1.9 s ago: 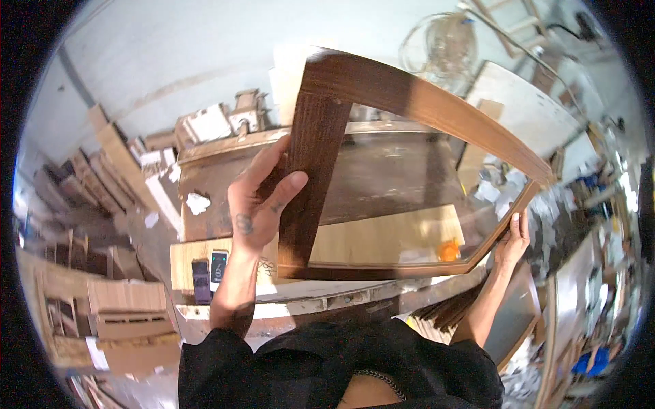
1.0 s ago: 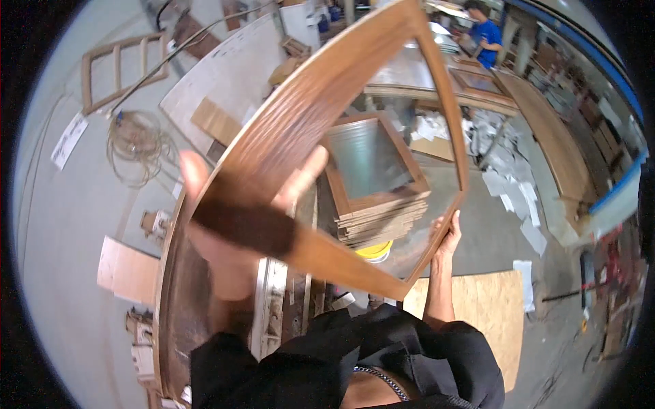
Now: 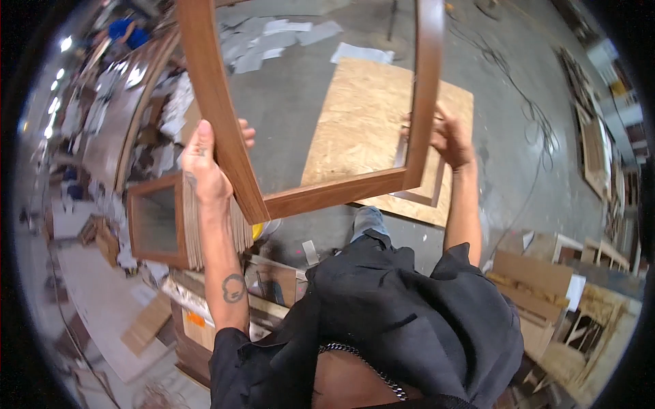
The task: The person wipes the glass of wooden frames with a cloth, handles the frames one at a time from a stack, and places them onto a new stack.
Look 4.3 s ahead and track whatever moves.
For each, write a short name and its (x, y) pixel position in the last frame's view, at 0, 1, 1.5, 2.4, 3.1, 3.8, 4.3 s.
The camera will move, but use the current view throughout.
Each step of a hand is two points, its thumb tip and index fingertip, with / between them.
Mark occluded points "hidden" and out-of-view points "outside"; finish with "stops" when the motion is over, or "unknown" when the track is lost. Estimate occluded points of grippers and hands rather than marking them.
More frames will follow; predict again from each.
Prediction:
wooden frame with glass pane: (322, 87) (413, 160) (418, 165) (419, 174) (413, 165) hidden hidden
wooden frame with glass pane: (157, 220) (157, 220) (157, 220) (157, 220) (157, 220) (161, 223) (197, 251)
left hand: (205, 126)/(230, 120) (394, 175)/(385, 175) (400, 176)/(388, 174) (378, 196)/(372, 200) (312, 303)/(316, 303) (193, 256)/(198, 271) (226, 304)/(231, 300)
right hand: (449, 115)/(417, 103) (435, 176)/(439, 188) (436, 189)/(444, 192) (430, 206)/(439, 207) (403, 212)/(403, 215) (182, 187)/(179, 176) (214, 225)/(221, 221)

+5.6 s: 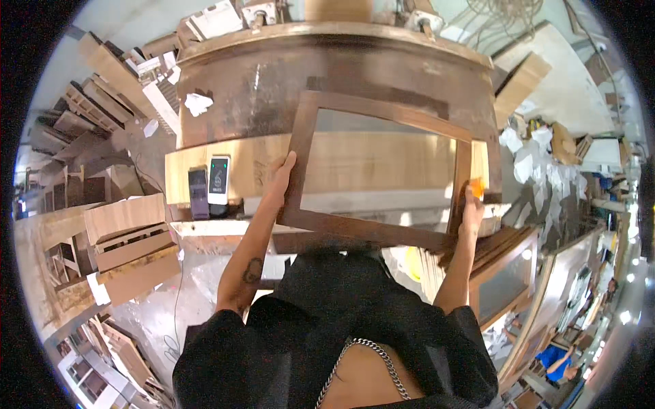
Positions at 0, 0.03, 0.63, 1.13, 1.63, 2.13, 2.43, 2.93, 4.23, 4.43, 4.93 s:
wooden frame with glass pane: (381, 169) (379, 159) (342, 103) (344, 106) (345, 110) (341, 112) (342, 107) (352, 104) (346, 106) stops
left hand: (293, 153)/(299, 163) (290, 145)/(296, 155) (288, 77)/(267, 73) stops
right hand: (470, 187)/(463, 194) (466, 173)/(462, 181) (402, 73)/(418, 72) stops

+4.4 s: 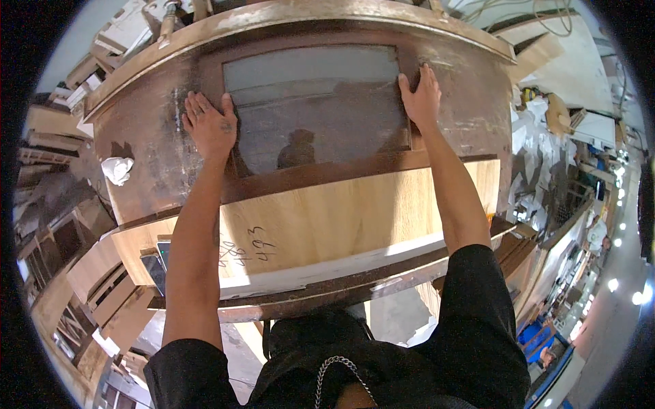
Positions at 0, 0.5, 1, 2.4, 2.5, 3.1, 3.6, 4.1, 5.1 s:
wooden frame with glass pane: (315, 107) (312, 107) (317, 101) outside outside outside outside (326, 372) (280, 324)
right hand: (401, 78)/(425, 66) (400, 77)/(425, 65) (404, 79)/(425, 67) (504, 344)/(502, 323) (493, 350)/(495, 333) outside outside (296, 379)/(287, 369) (257, 319)/(250, 317)

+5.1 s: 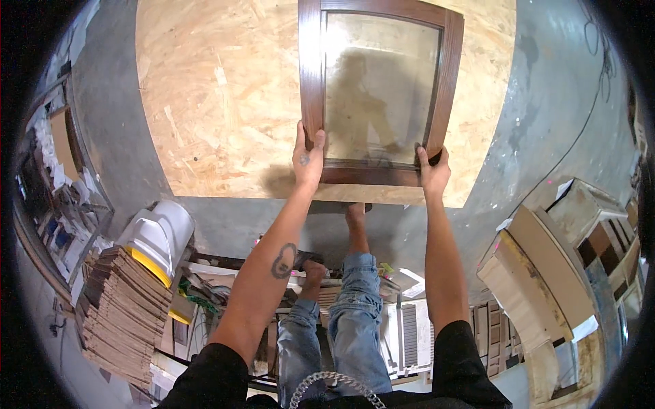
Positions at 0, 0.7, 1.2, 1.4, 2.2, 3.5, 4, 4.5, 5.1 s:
wooden frame with glass pane: (379, 90) (384, 89) (379, 92) (380, 95) (384, 97) (353, 115) (363, 112) (364, 110) (366, 97)
left hand: (324, 131)/(299, 124) (324, 129)/(303, 127) (320, 143)/(303, 138) (315, 142)/(302, 140) (318, 58)/(309, 53) (350, 181)/(370, 173) (362, 181)/(376, 170) (364, 180)/(381, 170) (346, 292)/(355, 285)
right hand: (426, 147)/(442, 146) (427, 154)/(441, 154) (427, 156)/(434, 152) (425, 153)/(432, 153) (452, 58)/(459, 55) (372, 23)/outside outside outside (410, 225)/(417, 220)

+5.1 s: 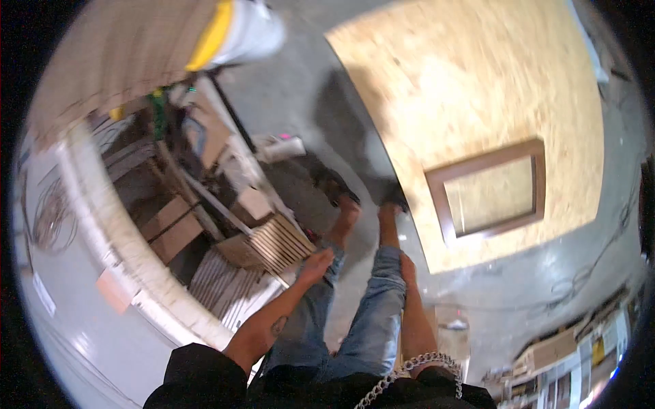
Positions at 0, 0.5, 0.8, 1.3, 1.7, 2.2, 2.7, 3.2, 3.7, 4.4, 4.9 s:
wooden frame with glass pane: hidden hidden hidden hidden hidden hidden (116, 261) (136, 263) stops
left hand: (332, 254)/(335, 254) (229, 273)/(245, 268) (189, 272)/(203, 272) (123, 215)/(140, 203) (70, 112)/(90, 90) (48, 277)/(46, 252) (161, 322)/(168, 314) (171, 305)/(182, 303) (158, 298)/(167, 306) stops
right hand: (407, 254)/(408, 255) (427, 191)/(434, 195) (122, 43)/(165, 5) unknown

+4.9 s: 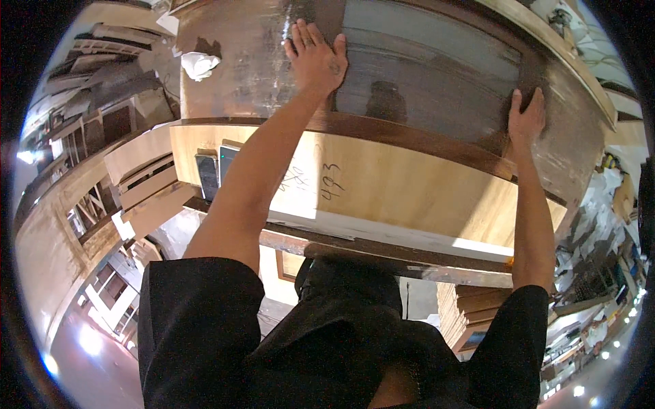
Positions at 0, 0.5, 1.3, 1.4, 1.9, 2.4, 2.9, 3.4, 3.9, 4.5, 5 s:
wooden frame with glass pane: (430, 72) (429, 70) (432, 76) (426, 75) (428, 72) (430, 64) (435, 65) (439, 152) (357, 309) outside outside
right hand: (517, 91)/(540, 88) (517, 89)/(539, 85) (516, 92)/(539, 89) (515, 91)/(538, 88) (516, 90)/(538, 88) (518, 91)/(538, 89) (525, 82)/(535, 88) (561, 208)/(547, 188) (482, 343)/(486, 316) outside outside

